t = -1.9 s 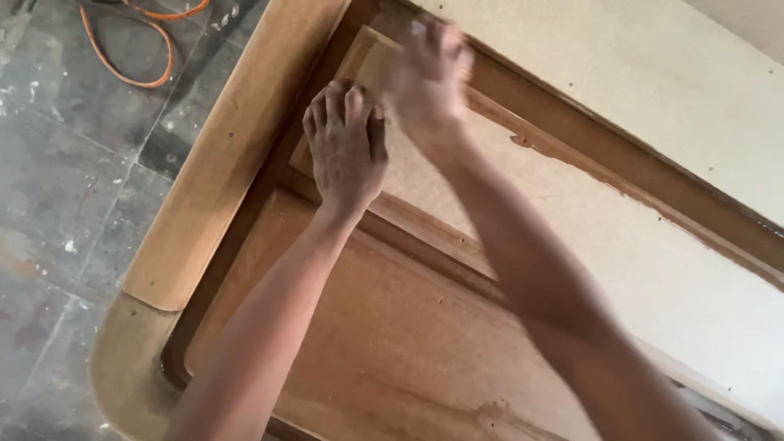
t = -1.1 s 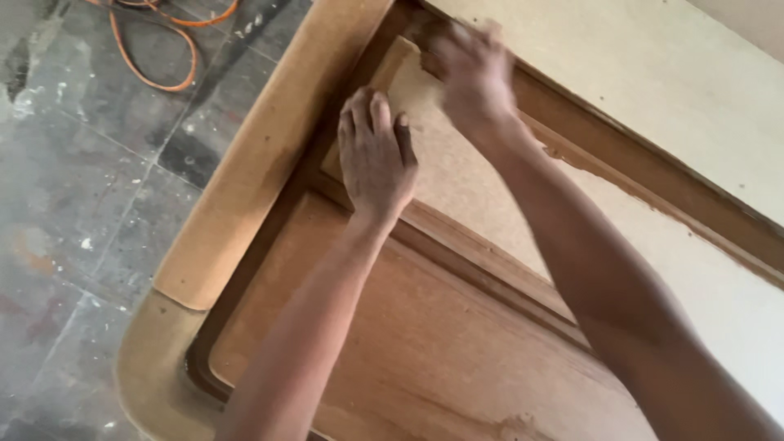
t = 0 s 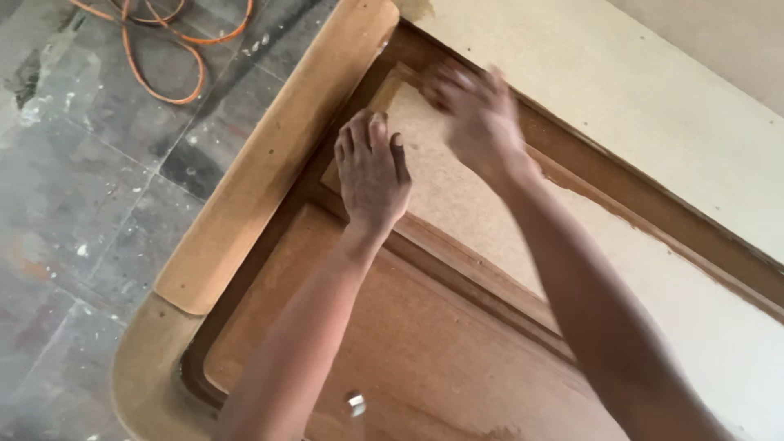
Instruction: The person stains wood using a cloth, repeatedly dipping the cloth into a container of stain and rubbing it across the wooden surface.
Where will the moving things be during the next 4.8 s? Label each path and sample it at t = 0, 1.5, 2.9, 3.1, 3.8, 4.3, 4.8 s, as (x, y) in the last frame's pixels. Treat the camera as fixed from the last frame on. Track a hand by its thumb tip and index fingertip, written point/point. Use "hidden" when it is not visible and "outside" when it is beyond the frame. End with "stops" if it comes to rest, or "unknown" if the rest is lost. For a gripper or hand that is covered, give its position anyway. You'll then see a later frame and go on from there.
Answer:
stain-soaked cloth: (441, 86) (721, 285) outside (743, 322) outside outside outside
left hand: (394, 130)/(380, 112) (414, 130)/(396, 111) (479, 121)/(479, 76) (612, 265)/(637, 215) outside outside outside
right hand: (472, 120)/(441, 83) (725, 301)/(706, 271) (783, 400)/outside (713, 326)/(721, 308) outside unknown

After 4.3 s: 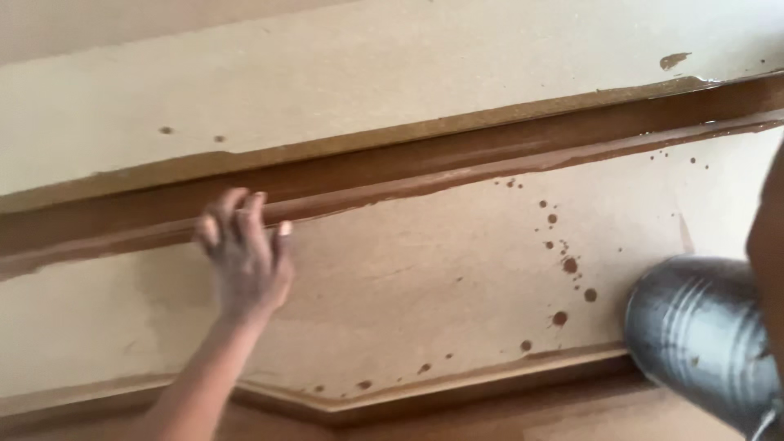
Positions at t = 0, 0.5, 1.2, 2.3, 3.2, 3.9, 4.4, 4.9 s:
stain-soaked cloth: (688, 109) (728, 70) (437, 197) outside (260, 280) (31, 440) (529, 240) (51, 414)
left hand: (284, 217)/(259, 191) (274, 251)/(250, 222) (170, 326)/(139, 315) outside outside outside outside outside

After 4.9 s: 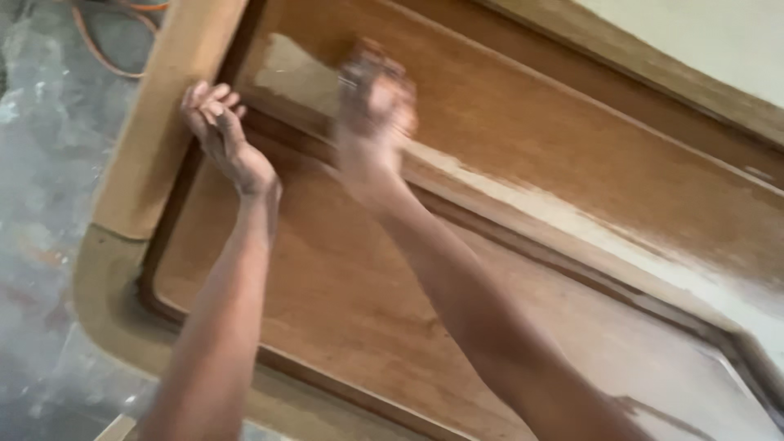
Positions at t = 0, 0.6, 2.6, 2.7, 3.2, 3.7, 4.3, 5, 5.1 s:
stain-soaked cloth: (372, 71) (610, 213) (758, 334) (766, 353) outside outside outside outside outside
left hand: (210, 109)/(208, 88) (217, 90)/(210, 73) (243, 100)/(212, 86) (338, 139)/(307, 118) outside outside outside outside outside
right hand: (376, 135)/(374, 81) (591, 270)/(611, 218) (721, 369)/(759, 319) (768, 393)/outside outside outside outside outside outside

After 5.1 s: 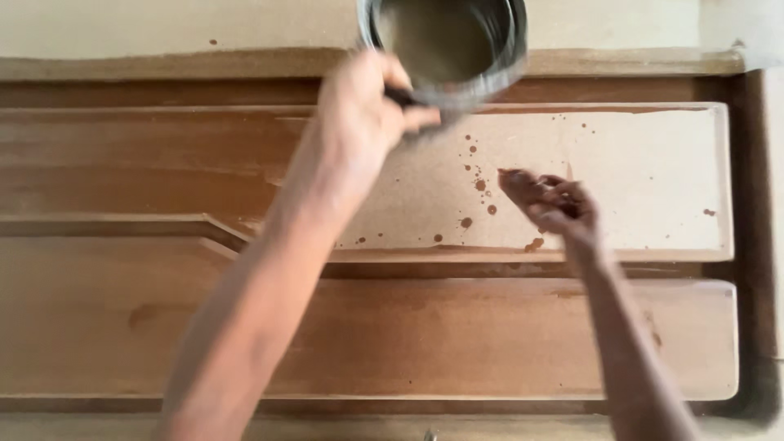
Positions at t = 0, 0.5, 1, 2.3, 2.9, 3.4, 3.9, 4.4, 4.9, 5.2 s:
stain-soaked cloth: (529, 192) (477, 264) (634, 220) hidden (243, 205) (647, 178) (610, 147) (271, 156) (445, 148) (556, 143)
metal stain can: (441, 51) (402, 51) (365, 51) stops
right hand: (538, 210)/(548, 196) (522, 298)/(488, 254) (626, 247)/(646, 189) unknown

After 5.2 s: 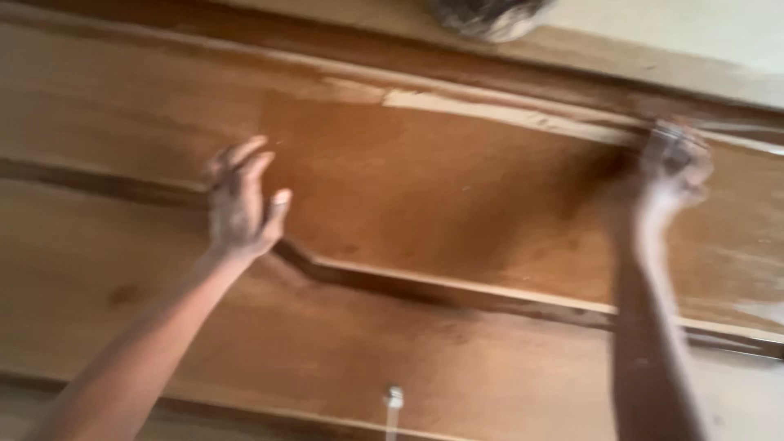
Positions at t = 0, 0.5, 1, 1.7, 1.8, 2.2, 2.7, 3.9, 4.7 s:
stain-soaked cloth: (668, 145) (238, 69) outside outside outside (405, 211) (135, 170) (359, 174) hidden
left hand: (288, 194)/(268, 158) (277, 181)/(252, 148) (246, 145)/(221, 117) (273, 200)/(242, 173) (283, 203)/(250, 179) (211, 220)/(176, 212) (8, 291)/outside (1, 231)/(1, 233) (187, 200)/(174, 174)
right hand: (658, 170)/(665, 116) (281, 131)/(232, 79) outside outside outside (425, 263)/(394, 218) (157, 209)/(119, 180) (368, 220)/(352, 165) unknown

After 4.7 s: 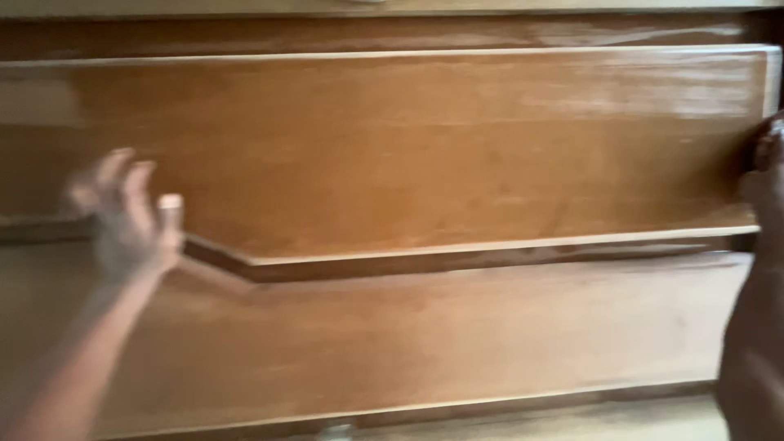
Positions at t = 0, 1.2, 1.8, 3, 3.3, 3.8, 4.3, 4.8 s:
stain-soaked cloth: hidden (26, 211) outside (672, 28) (680, 52) (284, 105) outside outside
left hand: (174, 199)/(153, 171) outside outside (80, 238)/(42, 210) (59, 249)/(9, 228) (105, 289)/(59, 268) outside outside

